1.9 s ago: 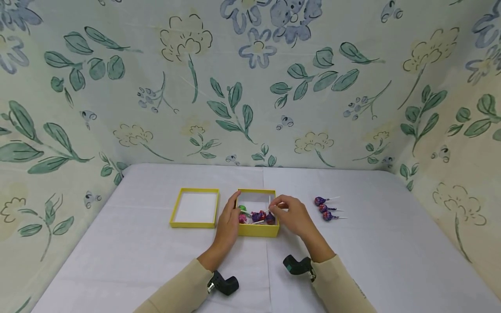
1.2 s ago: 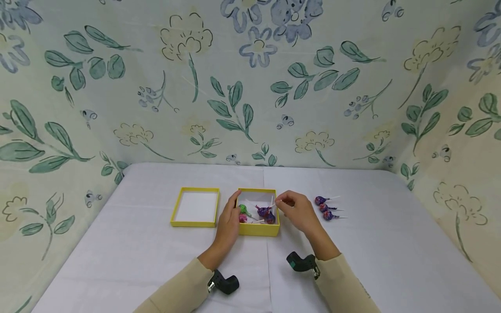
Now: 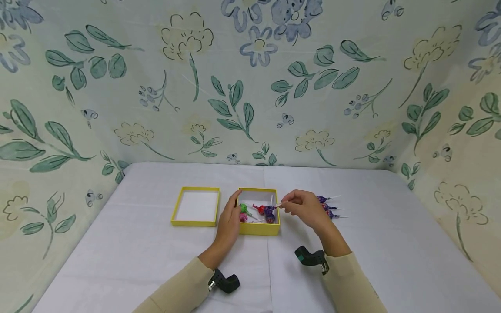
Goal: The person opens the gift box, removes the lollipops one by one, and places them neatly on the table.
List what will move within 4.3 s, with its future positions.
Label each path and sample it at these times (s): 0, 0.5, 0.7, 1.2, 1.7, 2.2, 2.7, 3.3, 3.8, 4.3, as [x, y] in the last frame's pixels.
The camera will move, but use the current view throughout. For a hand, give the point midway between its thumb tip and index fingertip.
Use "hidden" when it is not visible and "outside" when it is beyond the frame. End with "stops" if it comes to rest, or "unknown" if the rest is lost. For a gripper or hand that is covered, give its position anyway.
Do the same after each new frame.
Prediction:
purple lollipop: [268, 210] [267, 208] [266, 208] [266, 206] [263, 204] [272, 203] [286, 204] [293, 207] [302, 212] [312, 217]
right hand: [286, 203] [287, 205] [287, 205] [288, 202] [285, 200] [294, 198] [309, 201] [317, 204] [327, 211] [337, 215]

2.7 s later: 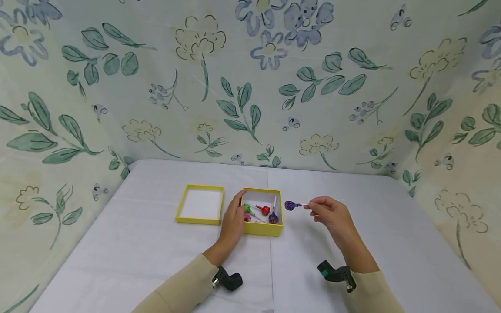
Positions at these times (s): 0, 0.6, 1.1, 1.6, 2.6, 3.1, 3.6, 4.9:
purple lollipop: [290, 205] [297, 208] [307, 213] [315, 219] [330, 221] [332, 225] stops
right hand: [313, 203] [321, 206] [331, 213] [341, 217] [356, 224] stops

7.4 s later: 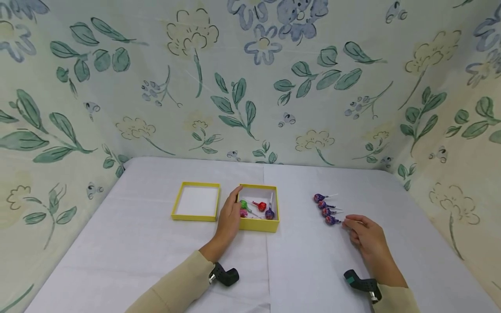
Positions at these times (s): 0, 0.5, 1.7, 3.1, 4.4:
right hand: [351, 219] [343, 209] [305, 190] [275, 194] [271, 216]

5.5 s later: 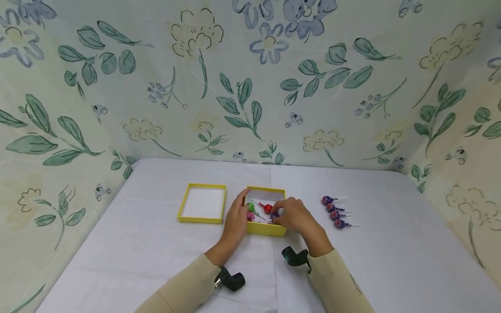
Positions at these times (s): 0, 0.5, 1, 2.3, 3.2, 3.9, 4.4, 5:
purple lollipop: [275, 216] [270, 209] [268, 206] [269, 205] [282, 210] [305, 212] [320, 218] [333, 219]
right hand: [275, 220] [270, 214] [268, 210] [270, 205] [283, 212] [313, 214] [331, 220] [347, 223]

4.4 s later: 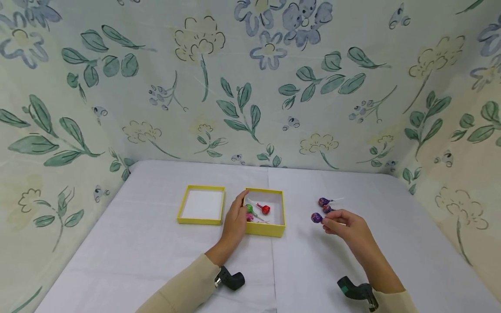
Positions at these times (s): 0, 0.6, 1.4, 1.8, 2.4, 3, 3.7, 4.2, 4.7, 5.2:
purple lollipop: [317, 217] [329, 219] [337, 226] [344, 229] [344, 233] stops
right hand: [328, 220] [343, 222] [351, 224] [360, 224] [361, 227] [363, 228] stops

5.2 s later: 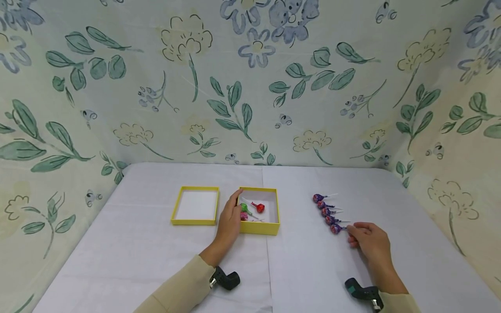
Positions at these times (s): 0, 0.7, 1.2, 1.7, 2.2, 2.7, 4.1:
right hand: [358, 227] [358, 224] [356, 219] [340, 200] [310, 187] [280, 189] [263, 218]

